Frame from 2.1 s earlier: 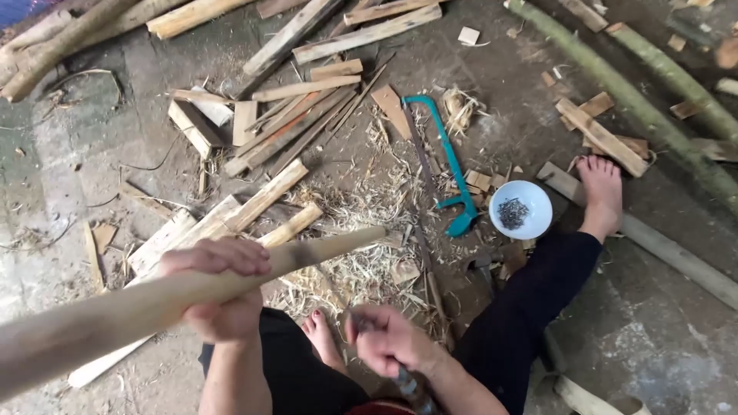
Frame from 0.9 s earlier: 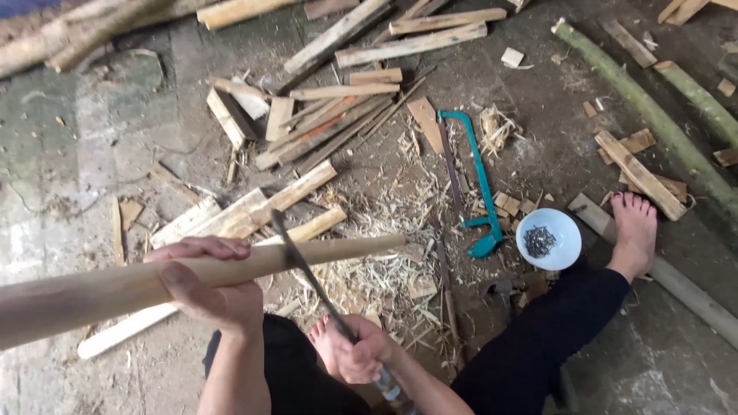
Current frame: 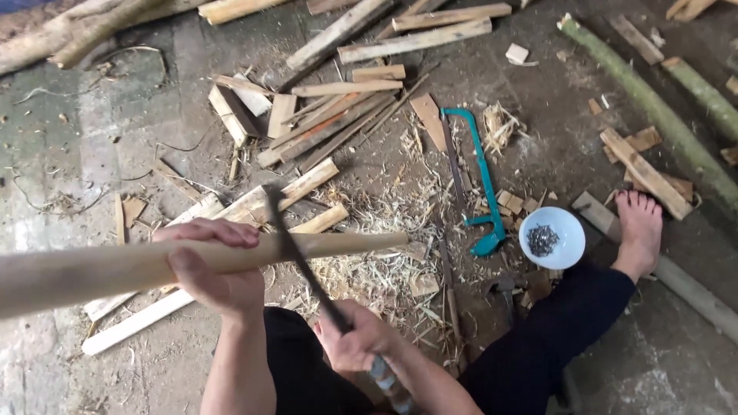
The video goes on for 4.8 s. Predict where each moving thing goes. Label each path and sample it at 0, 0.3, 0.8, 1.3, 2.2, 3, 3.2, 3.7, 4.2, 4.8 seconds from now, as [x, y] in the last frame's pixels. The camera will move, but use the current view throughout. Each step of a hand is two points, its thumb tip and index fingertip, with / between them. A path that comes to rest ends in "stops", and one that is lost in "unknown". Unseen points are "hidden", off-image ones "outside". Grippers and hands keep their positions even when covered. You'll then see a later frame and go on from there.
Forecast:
long peeled wooden pole: [202, 258] [221, 258] [211, 247] [198, 252] [191, 261] [193, 249] [200, 245] [253, 278] [255, 281] [243, 279]
curved machete with long handle: [340, 320] [393, 310] [381, 305] [397, 307] [342, 320] [390, 308] [410, 311] [386, 320] [365, 326] [369, 322]
left hand: [188, 251]/[201, 233] [171, 243]/[189, 233] [152, 237]/[180, 227] [144, 236]/[174, 232] [191, 234]/[173, 238] [180, 228]/[177, 233] [199, 230]/[196, 229] [222, 288]/[220, 279] [226, 295]/[226, 284] [217, 269]/[215, 272]
right hand: [340, 354]/[347, 344] [380, 280]/[378, 272] [368, 303]/[374, 295] [378, 283]/[386, 299] [341, 343]/[324, 327] [376, 287]/[384, 295] [386, 306]/[399, 305] [376, 320]/[375, 323] [364, 334]/[362, 322] [359, 324]/[361, 322]

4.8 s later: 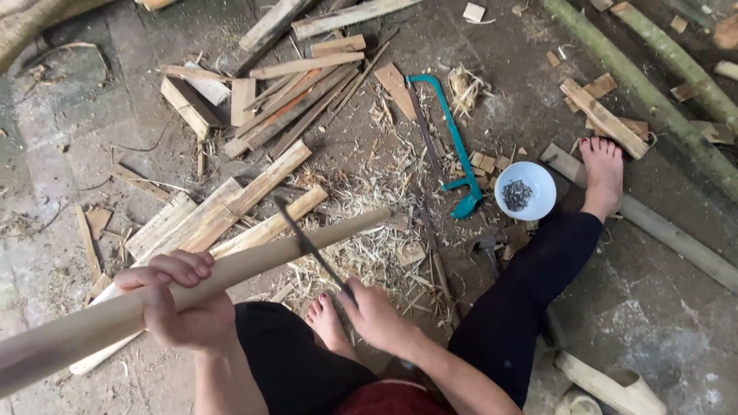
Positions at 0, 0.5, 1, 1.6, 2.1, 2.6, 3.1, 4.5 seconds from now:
long peeled wooden pole: [196, 285] [183, 290] [182, 288] [187, 290] [183, 290] [159, 296] [156, 302] [178, 300]
curved machete with long handle: [349, 295] [339, 292] [371, 282] [335, 311] [341, 303] [323, 304] [331, 296] [355, 295]
left hand: [162, 280]/[160, 283] [148, 285]/[149, 285] [163, 272]/[159, 280] [155, 286]/[149, 285] [168, 283]/[158, 281] [165, 277]/[152, 273] [179, 279]/[161, 277] [169, 310]/[161, 294]
right hand: [340, 299]/[341, 297] [333, 300]/[337, 302] [358, 279]/[362, 282] [330, 320]/[334, 312] [334, 311]/[331, 307] [315, 309]/[321, 312] [324, 306]/[326, 300] [349, 298]/[346, 298]

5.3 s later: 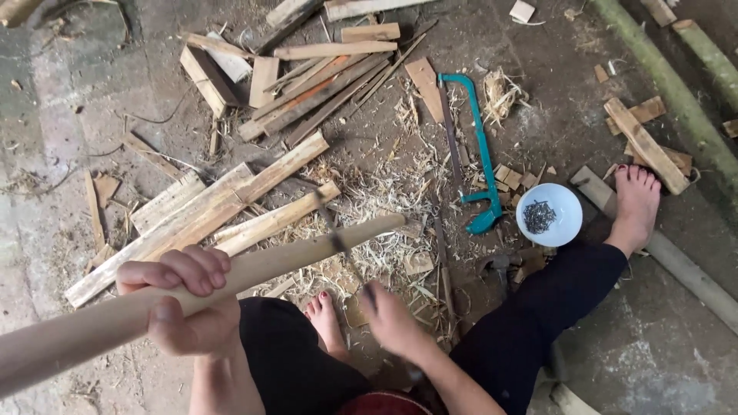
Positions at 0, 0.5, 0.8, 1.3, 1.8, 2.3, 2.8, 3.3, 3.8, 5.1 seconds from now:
long peeled wooden pole: [203, 288] [180, 275] [161, 272] [188, 265] [228, 240] [190, 232] [185, 241] [197, 252] [204, 239] [232, 259]
curved machete with long handle: [370, 296] [367, 289] [363, 288] [395, 302] [393, 297] [369, 285] [367, 279] [371, 285] [356, 285] [365, 293]
left hand: [173, 296]/[165, 279] [168, 252]/[166, 258] [174, 237]/[164, 244] [219, 241]/[201, 236] [231, 244]/[217, 223] [215, 225]/[206, 213] [197, 226]/[187, 216] [182, 243]/[172, 231] [171, 222]/[166, 215] [202, 279]/[195, 252]
right hand: [361, 298]/[361, 298] [353, 288]/[352, 293] [352, 285]/[353, 285] [378, 279]/[374, 281] [376, 274]/[374, 284] [357, 291]/[358, 293] [356, 281]/[359, 281] [356, 286]/[355, 290] [347, 290]/[350, 289] [353, 298]/[353, 302]

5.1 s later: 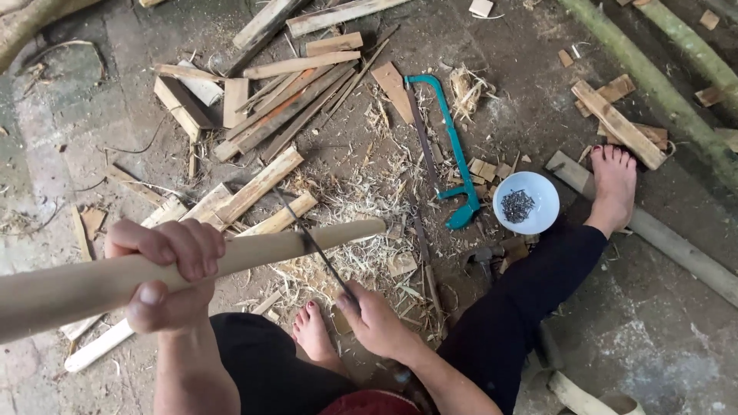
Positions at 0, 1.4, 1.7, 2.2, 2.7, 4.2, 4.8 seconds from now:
long peeled wooden pole: [194, 265] [191, 260] [181, 240] [173, 258] [157, 275] [144, 285] [147, 281]
curved machete with long handle: [349, 295] [402, 298] [408, 300] [335, 307] [337, 308] [346, 308] [338, 307]
left hand: [163, 285]/[158, 261] [179, 273]/[173, 250] [169, 214]/[155, 215] [160, 229]/[152, 224] [137, 250]/[109, 247] [159, 257]/[128, 254] [146, 251]/[109, 246]
right hand: [337, 301]/[338, 305] [386, 277]/[388, 287] [399, 268]/[389, 276] [338, 332]/[342, 332] [335, 336]/[338, 323] [344, 328]/[341, 312] [340, 332]/[324, 306]

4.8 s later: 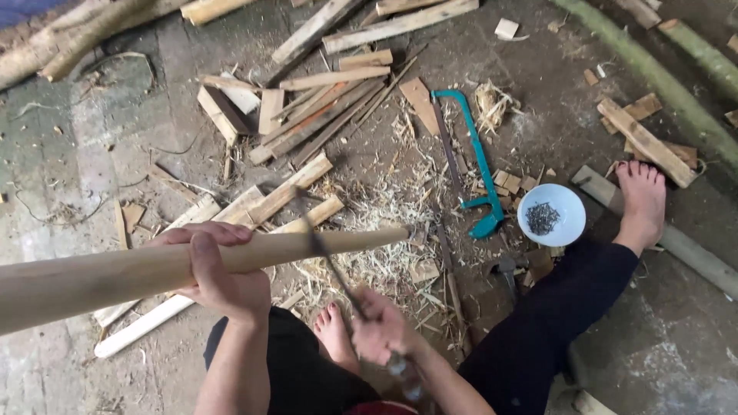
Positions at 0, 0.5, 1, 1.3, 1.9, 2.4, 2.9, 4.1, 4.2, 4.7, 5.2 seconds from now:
long peeled wooden pole: [204, 261] [204, 274] [207, 273] [210, 264] [201, 266] [202, 261] [211, 268] [212, 259] [212, 256] [220, 256] [202, 259]
curved machete with long handle: [360, 311] [346, 321] [352, 317] [365, 316] [378, 320] [397, 320] [372, 305] [363, 307] [403, 317] [353, 313] [369, 305]
left hand: [206, 234]/[178, 229] [216, 251]/[193, 247] [194, 247]/[172, 249] [193, 239]/[180, 241] [178, 241]/[166, 239] [173, 240]/[160, 236] [199, 245]/[181, 246] [184, 242]/[164, 232] [177, 232]/[170, 232] [199, 239]/[188, 238] [189, 232]/[172, 232]
right hand: [361, 335]/[347, 310] [358, 359]/[351, 340] [357, 336]/[346, 317] [364, 335]/[359, 314] [371, 314]/[359, 291] [386, 302]/[380, 283] [374, 319]/[363, 295] [366, 326]/[361, 306] [387, 299]/[388, 285] [365, 336]/[350, 317] [373, 318]/[364, 295]

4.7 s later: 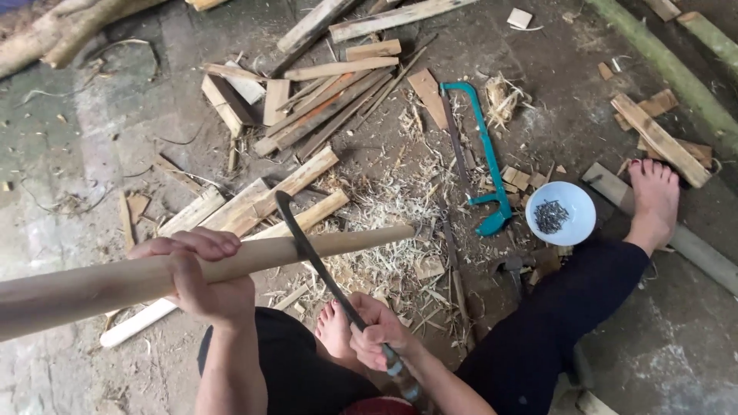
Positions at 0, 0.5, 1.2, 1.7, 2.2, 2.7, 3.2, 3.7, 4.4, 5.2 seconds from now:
long peeled wooden pole: [208, 265] [188, 269] [185, 282] [181, 276] [174, 274] [192, 277] [196, 273] [197, 269] [216, 259] [229, 240]
curved machete with long handle: [353, 314] [370, 303] [368, 316] [382, 301] [412, 304] [374, 308] [379, 303] [385, 302] [417, 315] [448, 308]
left hand: [183, 248]/[171, 248] [171, 241]/[153, 241] [171, 268]/[152, 264] [167, 254]/[148, 253] [169, 247]/[147, 246] [190, 276]/[185, 264] [194, 273]/[185, 256] [173, 252]/[162, 253] [164, 240]/[153, 240] [197, 211]/[176, 214]
right hand: [366, 338]/[350, 317] [374, 316]/[365, 292] [371, 324]/[355, 313] [380, 312]/[373, 296] [401, 292]/[393, 284] [373, 323]/[370, 312] [378, 317]/[358, 288] [384, 312]/[371, 286] [401, 289]/[397, 281] [430, 295]/[437, 292]

